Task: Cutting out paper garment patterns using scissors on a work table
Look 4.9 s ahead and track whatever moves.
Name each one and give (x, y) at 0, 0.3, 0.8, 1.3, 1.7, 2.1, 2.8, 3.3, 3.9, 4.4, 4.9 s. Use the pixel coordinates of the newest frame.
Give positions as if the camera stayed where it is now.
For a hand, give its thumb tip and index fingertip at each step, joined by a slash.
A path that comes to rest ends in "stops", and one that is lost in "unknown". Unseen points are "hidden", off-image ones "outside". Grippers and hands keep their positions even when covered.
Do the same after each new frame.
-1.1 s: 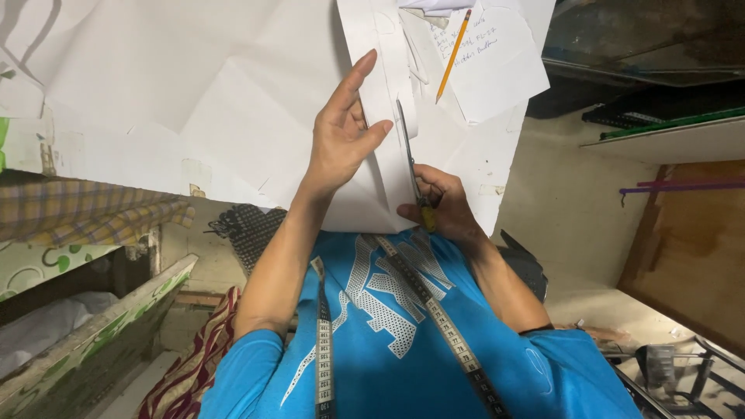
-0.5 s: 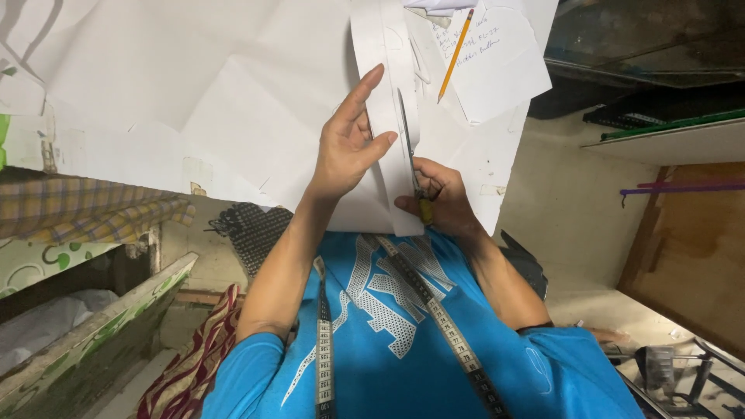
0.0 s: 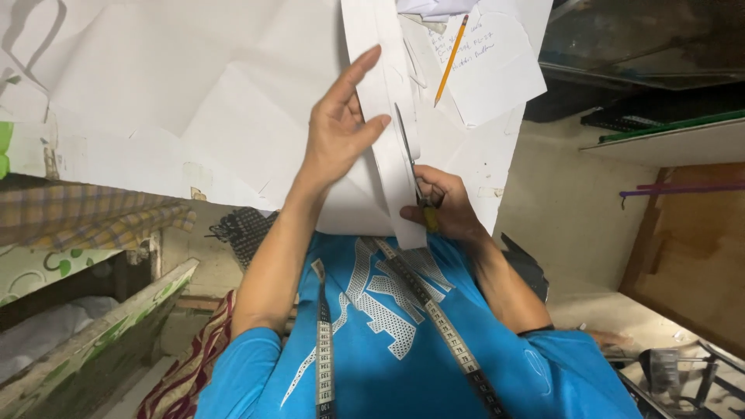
scissors with yellow handle: (413, 172) (412, 170) (414, 163) (413, 167) (413, 160) (418, 166) (417, 165) (417, 156) stops
long white paper pattern strip: (385, 114) (386, 116) (389, 117) (388, 117) (391, 115) (395, 119) (395, 121) (397, 120) (404, 128) (403, 133) (404, 136)
left hand: (388, 114)/(369, 53) (389, 122)/(372, 63) (395, 131)/(380, 74) (386, 99)/(367, 33) (391, 110)/(361, 46) (396, 121)/(396, 58) (395, 124)/(384, 60) (402, 132)/(394, 69) (403, 105)/(393, 39) (403, 112)/(389, 50) (404, 116)/(389, 55)
right hand: (400, 212)/(396, 174) (397, 211)/(393, 172) (398, 204)/(393, 164) (401, 208)/(395, 169) (398, 203)/(395, 163) (406, 210)/(399, 164) (403, 208)/(399, 166) (400, 200)/(399, 160) (409, 203)/(408, 163) stops

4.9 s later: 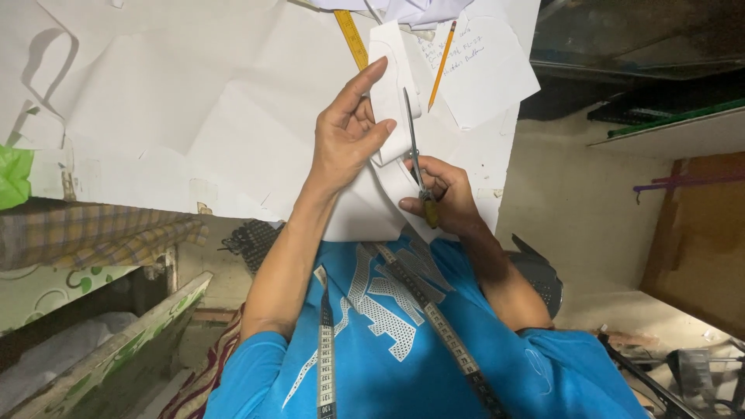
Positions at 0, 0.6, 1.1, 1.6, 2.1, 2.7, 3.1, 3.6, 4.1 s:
scissors with yellow handle: (416, 158) (416, 155) (416, 150) (418, 142) (421, 139) (424, 141) (427, 141) (427, 151) (432, 161)
long white paper pattern strip: (396, 142) (396, 147) (396, 152) (398, 156) (399, 159) (398, 171) (397, 152) (388, 151) (379, 155)
left hand: (395, 122)/(377, 65) (397, 131)/(383, 76) (400, 136)/(388, 83) (400, 144)/(394, 93) (399, 149)/(398, 97) (397, 156)/(400, 107) (394, 161)/(401, 112) (380, 168)/(400, 117) (365, 175)/(396, 127)
right hand: (402, 205)/(403, 166) (400, 201)/(402, 165) (398, 193)/(396, 153) (400, 185)/(399, 148) (403, 185)/(404, 150) (407, 192)/(408, 156) (411, 191)/(409, 155) (419, 200)/(414, 167) (427, 210)/(420, 178)

